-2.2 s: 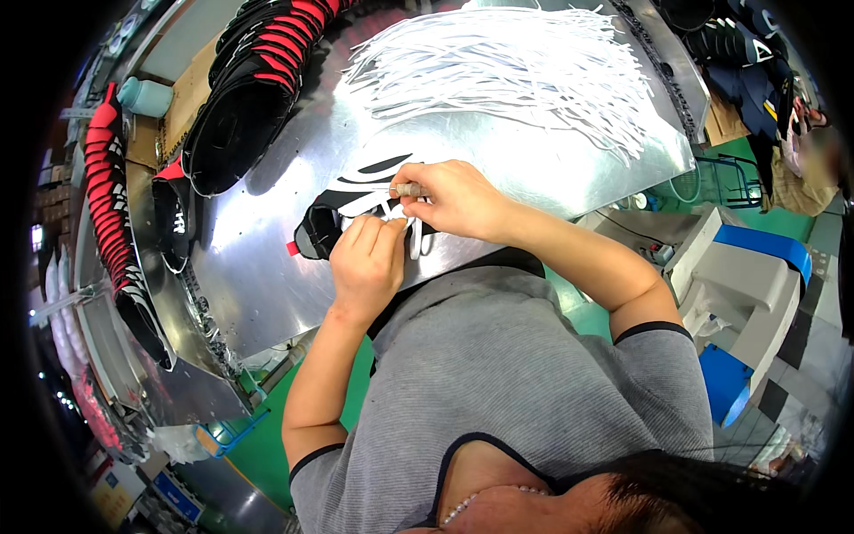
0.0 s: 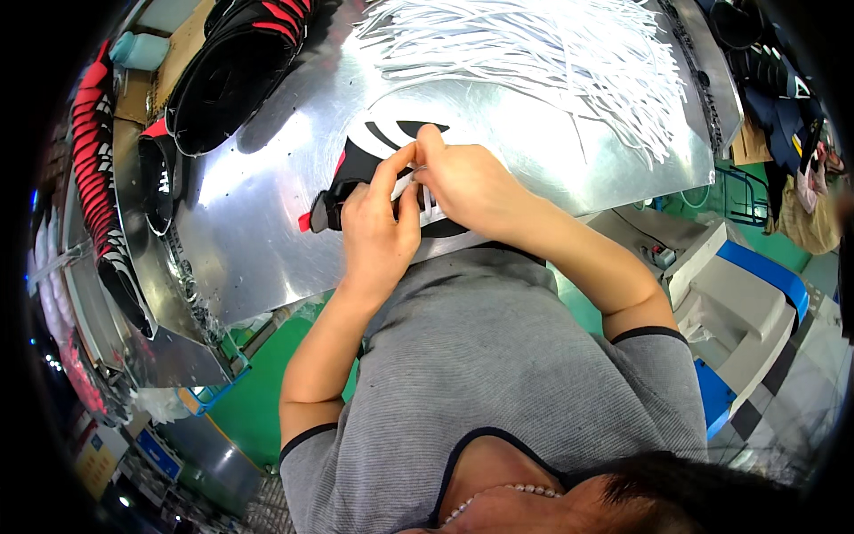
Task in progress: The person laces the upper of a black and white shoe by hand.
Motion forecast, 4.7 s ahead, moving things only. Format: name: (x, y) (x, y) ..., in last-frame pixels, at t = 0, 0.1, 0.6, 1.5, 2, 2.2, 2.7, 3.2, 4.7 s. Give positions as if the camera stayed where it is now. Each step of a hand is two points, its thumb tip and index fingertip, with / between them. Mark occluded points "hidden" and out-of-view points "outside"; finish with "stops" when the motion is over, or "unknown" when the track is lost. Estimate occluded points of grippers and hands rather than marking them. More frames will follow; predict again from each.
black and white shoe upper: (380, 174) (378, 172) (398, 181) (404, 168) (407, 165) (411, 161) (413, 160) (409, 177) (158, 180)
small lacing awl: (418, 168) (412, 161) (448, 146) (455, 180) (459, 201) (459, 198) (443, 192) (451, 147) hidden
white shoelace: (424, 200) (420, 199) (427, 194) (423, 170) (424, 165) (430, 158) (431, 161) (433, 179) (161, 192)
left hand: (413, 187)/(412, 153) (405, 185)/(401, 149) (405, 195)/(390, 152) (391, 196)/(389, 164) (414, 196)/(398, 181) (418, 197)/(401, 182) (425, 207)/(420, 186) (424, 223)/(412, 194) (207, 144)/(186, 141)
right hand: (426, 180)/(427, 156) (432, 176)/(433, 156) (440, 150)/(438, 135) (433, 213)/(413, 201) (445, 211)/(443, 188) (450, 207)/(455, 194) (443, 198)/(450, 188) (435, 167)/(438, 146) (421, 99)/(420, 90)

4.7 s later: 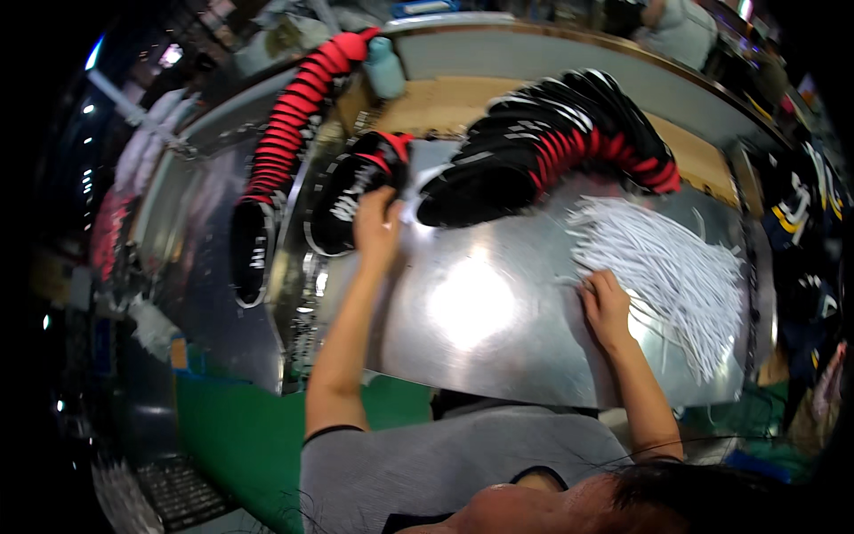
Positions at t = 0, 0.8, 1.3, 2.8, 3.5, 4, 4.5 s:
black and white shoe upper: (474, 194) (495, 300) (478, 333) (505, 310) (497, 305) (494, 301) (497, 285)
small lacing awl: hidden (620, 281) (554, 323) (572, 338) (601, 293) (579, 290) (599, 282)
white shoelace: hidden (585, 271) (572, 320) (532, 356) (538, 366) (536, 367) (550, 356)
left hand: (408, 207)/(392, 188) (542, 370)/(546, 348) (502, 319)/(481, 331) (530, 321)/(534, 311) (510, 308)/(518, 308) (509, 315)/(510, 308) (509, 334)/(504, 320)
right hand: (583, 288)/(587, 282) (601, 285)/(604, 272) (538, 326)/(536, 323) (555, 331)/(556, 327) (569, 319)/(586, 288) (543, 301)/(557, 279) (573, 283)/(577, 281)

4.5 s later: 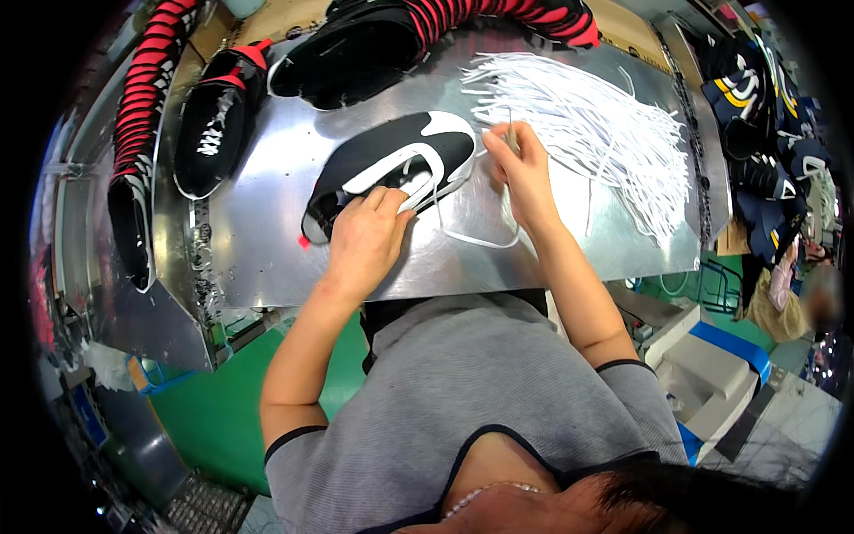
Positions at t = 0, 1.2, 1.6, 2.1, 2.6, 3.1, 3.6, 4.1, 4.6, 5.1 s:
black and white shoe upper: (391, 171) (417, 196) (406, 195) (412, 198) (416, 201) (419, 199) (401, 201) (414, 195) (477, 173) (441, 176)
small lacing awl: (512, 142) (480, 195) (468, 190) (481, 222) (505, 201) (531, 179) (502, 190) (509, 186) (579, 175) (535, 185)
white shoelace: (470, 239) (456, 189) (451, 177) (453, 183) (454, 185) (460, 264) (447, 256) (444, 242) (249, 228) (442, 198)
left hand: (413, 223)/(404, 207) (427, 215)/(426, 201) (445, 203)/(430, 205) (441, 203)/(424, 209) (442, 223)/(442, 210) (425, 243)/(429, 233) (432, 223)/(432, 223) (415, 199)/(412, 198) (167, 250)/(166, 250) (430, 197)/(427, 196)
right hand: (478, 148)/(484, 145) (458, 201)/(461, 190) (457, 189)/(464, 183) (465, 223)/(469, 218) (456, 219)/(468, 213) (500, 204)/(512, 182) (462, 206)/(482, 174) (474, 193)/(489, 176) (538, 169)/(548, 166) (505, 186)/(517, 174)

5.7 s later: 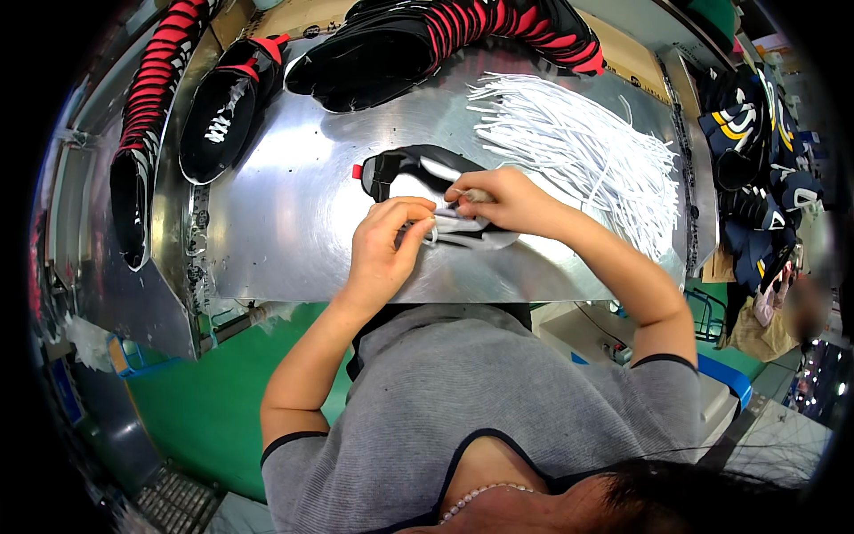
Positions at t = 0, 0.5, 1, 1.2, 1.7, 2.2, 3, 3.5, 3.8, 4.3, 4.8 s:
black and white shoe upper: (434, 194) (444, 207) (444, 207) (444, 207) (447, 209) (452, 211) (435, 211) (457, 214) (430, 216) (435, 213) (443, 216)
small lacing awl: (474, 196) (527, 198) (510, 207) (529, 216) (527, 211) (526, 208) (504, 193) (518, 218) (498, 209) (485, 230) hidden
white shoelace: (436, 218) (460, 221) (466, 212) (474, 201) (463, 194) (468, 198) (446, 245) (485, 228) (466, 230) (468, 250) (479, 252)
left hand: (424, 222)/(424, 220) (437, 226)/(438, 220) (457, 206)/(461, 199) (451, 192)/(455, 187) (452, 176)/(451, 175) (436, 169)/(442, 168) (385, 245)/(392, 236) (469, 209)/(464, 200) (451, 205)/(443, 226) (465, 219)/(460, 216) (466, 225)/(464, 220)
right hand: (465, 211)/(451, 200) (489, 200)/(480, 186) (476, 209)/(471, 195) (493, 213)/(492, 197) (477, 240)/(485, 235) (505, 206)/(507, 205) (493, 188)/(491, 182) (495, 215)/(487, 215) (476, 208)/(473, 192) (470, 235)/(483, 204) (488, 229)/(493, 227)

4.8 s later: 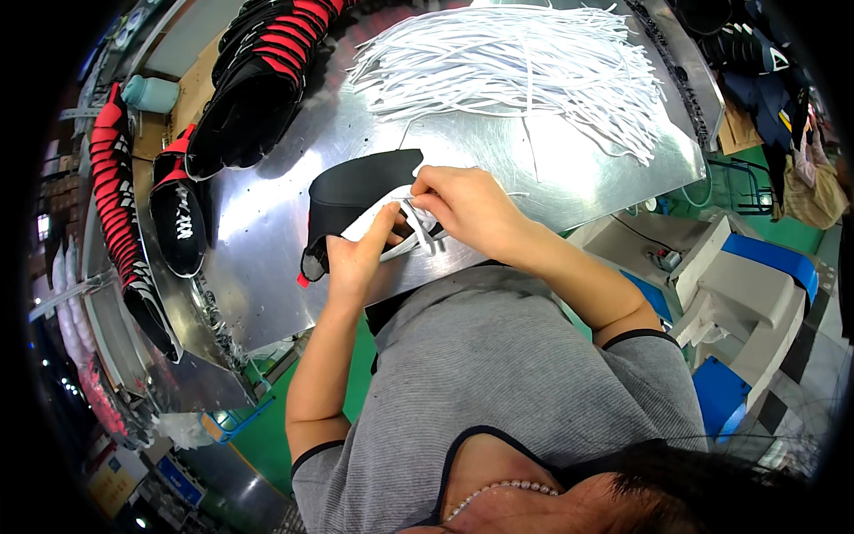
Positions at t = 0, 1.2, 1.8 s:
black and white shoe upper: (374, 207) (382, 195) (386, 188)
white shoelace: (420, 227) (386, 210) (402, 193)
left hand: (394, 207)/(394, 202) (339, 244)/(329, 235) (401, 217)/(383, 209)
right hand: (416, 201)/(423, 195) (400, 139)/(404, 125) (430, 220)/(431, 201)

